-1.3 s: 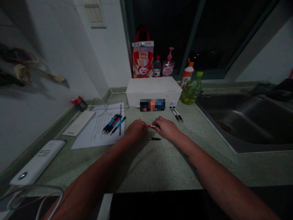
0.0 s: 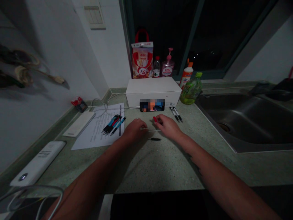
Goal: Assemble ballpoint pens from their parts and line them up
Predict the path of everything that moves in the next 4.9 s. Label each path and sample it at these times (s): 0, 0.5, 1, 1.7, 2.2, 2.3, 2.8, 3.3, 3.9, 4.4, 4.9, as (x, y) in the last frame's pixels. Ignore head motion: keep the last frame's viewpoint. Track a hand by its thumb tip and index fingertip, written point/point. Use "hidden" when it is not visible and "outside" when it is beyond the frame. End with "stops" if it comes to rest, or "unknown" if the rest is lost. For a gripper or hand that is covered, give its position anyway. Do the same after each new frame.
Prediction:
red pen barrel: (157, 120) (162, 117) (154, 123) (162, 115) (157, 116) (157, 117) (155, 120) (153, 124) (152, 124) (153, 123) (153, 121)
thin pen refill: (152, 130) (151, 121) (149, 123) (157, 109) (152, 115) (152, 116) (150, 120) hidden hidden hidden hidden
black pen grip with tip: (155, 139) (155, 139) (155, 139) (154, 132) (141, 115) (142, 116) (145, 119) (147, 123) (147, 123) (148, 123) (148, 121)
left hand: (146, 130)/(146, 129) (142, 123)/(144, 125) (145, 123)/(147, 123) (151, 133)/(152, 133) (138, 117)/(140, 116) (138, 117)/(140, 116) (141, 119)/(144, 119) (145, 123)/(146, 123) (146, 124)/(145, 121) (145, 122)/(144, 121) (145, 121)/(144, 121)
right hand: (155, 124)/(154, 122) (161, 118)/(158, 116) (155, 124)/(152, 124) (161, 117)/(157, 111) (160, 120)/(153, 117) (160, 120)/(153, 117) (160, 122)/(152, 119) (153, 124)/(149, 125) stops

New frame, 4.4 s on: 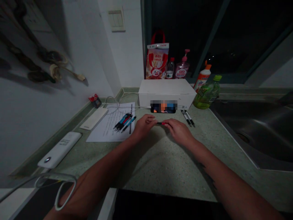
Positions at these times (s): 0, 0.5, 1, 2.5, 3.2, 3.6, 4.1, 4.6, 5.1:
red pen barrel: (164, 124) (164, 122) (166, 123) (168, 123) (168, 123) (168, 123) (186, 108) (193, 115) (194, 117)
black pen grip with tip: (158, 123) (159, 122) (158, 121) (164, 129) (164, 128) (164, 129) (190, 115) (194, 119) (197, 123)
blue pen barrel: (130, 122) (130, 122) (130, 122) (130, 122) (130, 122) (130, 122) (130, 122) (130, 122) (137, 118)
black pen grip with tip: (124, 130) (124, 130) (124, 130) (124, 130) (124, 130) (124, 130) (124, 130) (124, 130) (138, 127)
left hand: (156, 122)/(155, 121) (155, 122)/(154, 121) (155, 121)/(155, 120) (164, 133)/(159, 130) (162, 133)/(161, 132) (162, 132)/(161, 132) (161, 130)/(162, 128) (156, 126)/(157, 125) (132, 120)/(134, 120)
right hand: (165, 124)/(161, 125) (165, 124)/(161, 124) (165, 124)/(160, 124) (170, 117)/(167, 111) (168, 116)/(167, 108) (169, 116)/(168, 106) (182, 111)/(180, 107) (194, 116)/(193, 112) (176, 117)/(173, 114)

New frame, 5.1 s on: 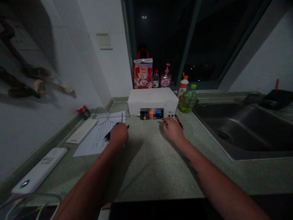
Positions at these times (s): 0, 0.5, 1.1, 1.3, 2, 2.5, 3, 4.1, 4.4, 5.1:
blue pen barrel: (127, 127) (150, 130) (152, 131) (152, 131) (152, 133) (152, 133) (152, 132) (152, 132) (152, 131) (154, 129)
black pen grip with tip: (128, 136) (142, 132) (146, 131) (146, 132) (146, 134) (146, 134) (146, 134) stops
left hand: (123, 129)/(125, 129) (144, 133)/(146, 131) (143, 129)/(144, 136) (145, 131)/(144, 137) (147, 133)/(148, 135) (147, 134)/(148, 138) (147, 134)/(149, 135) stops
right hand: (164, 123)/(161, 120) (153, 130)/(151, 130) (153, 132)/(150, 131) (153, 133)/(151, 132) (153, 134)/(150, 134) (152, 133)/(150, 134) (152, 134)/(150, 134) (152, 134)/(150, 134) (151, 133)/(150, 134) (154, 131)/(152, 130)

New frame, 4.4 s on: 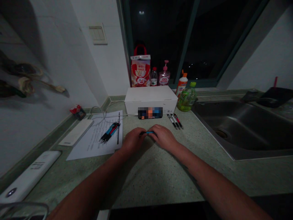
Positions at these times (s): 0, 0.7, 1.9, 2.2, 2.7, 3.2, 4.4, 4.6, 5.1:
thin pen refill: hidden (147, 132) (149, 138) stops
black pen grip with tip: (143, 133) (142, 135) (145, 141) (145, 141) (145, 141) hidden (140, 134) (139, 134) (139, 131)
left hand: (144, 134)/(146, 134) (144, 135)/(147, 135) (145, 135)/(148, 133) (145, 134)/(147, 133) (145, 135)/(147, 134) (145, 138)/(146, 139) (142, 133)/(144, 135) (140, 134)/(143, 135) (141, 133)/(142, 129)
right hand: (150, 134)/(148, 135) (153, 131)/(151, 131) (151, 131)/(146, 131) (152, 131)/(146, 131) (151, 132)/(149, 129) (152, 132)/(150, 131) (157, 130)/(154, 131) (160, 131)/(157, 132) (158, 137)/(154, 136)

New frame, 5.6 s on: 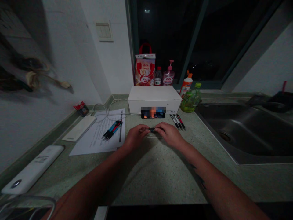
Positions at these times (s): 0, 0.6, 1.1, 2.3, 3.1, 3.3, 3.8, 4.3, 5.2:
black pen grip with tip: (152, 129) (151, 130) (151, 129) (154, 135) (151, 130) stops
right hand: (155, 129)/(153, 131) (154, 128)/(154, 134) (152, 129)/(150, 128) (153, 138)/(151, 137) (152, 133)/(152, 131) (152, 131)/(152, 132) stops

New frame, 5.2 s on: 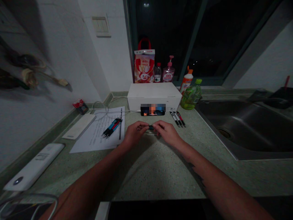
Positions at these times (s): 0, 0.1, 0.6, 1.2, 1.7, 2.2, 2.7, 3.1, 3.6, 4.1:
blue pen barrel: (151, 129) (151, 129) (151, 129) (151, 129) (151, 129) (151, 129) (153, 129) (153, 130) (152, 131) (157, 125)
black pen grip with tip: (151, 126) (153, 127) (153, 131) (156, 135) (156, 142) stops
left hand: (148, 127)/(147, 127) (148, 127)/(147, 127) (150, 133)/(150, 133) (149, 136)/(151, 136) (143, 132)/(145, 132) (141, 132)/(143, 136) (147, 132)/(149, 133) (146, 132)/(148, 135) (145, 131)/(146, 134) (146, 130)/(148, 128)
right hand: (152, 126)/(152, 128) (151, 129)/(151, 126) (152, 126)/(155, 137) (154, 128)/(156, 133) (160, 134)/(158, 135) (159, 134)/(158, 135) (156, 129)/(155, 129) (158, 129)/(157, 130) (157, 131)/(156, 131) (156, 128)/(155, 126)

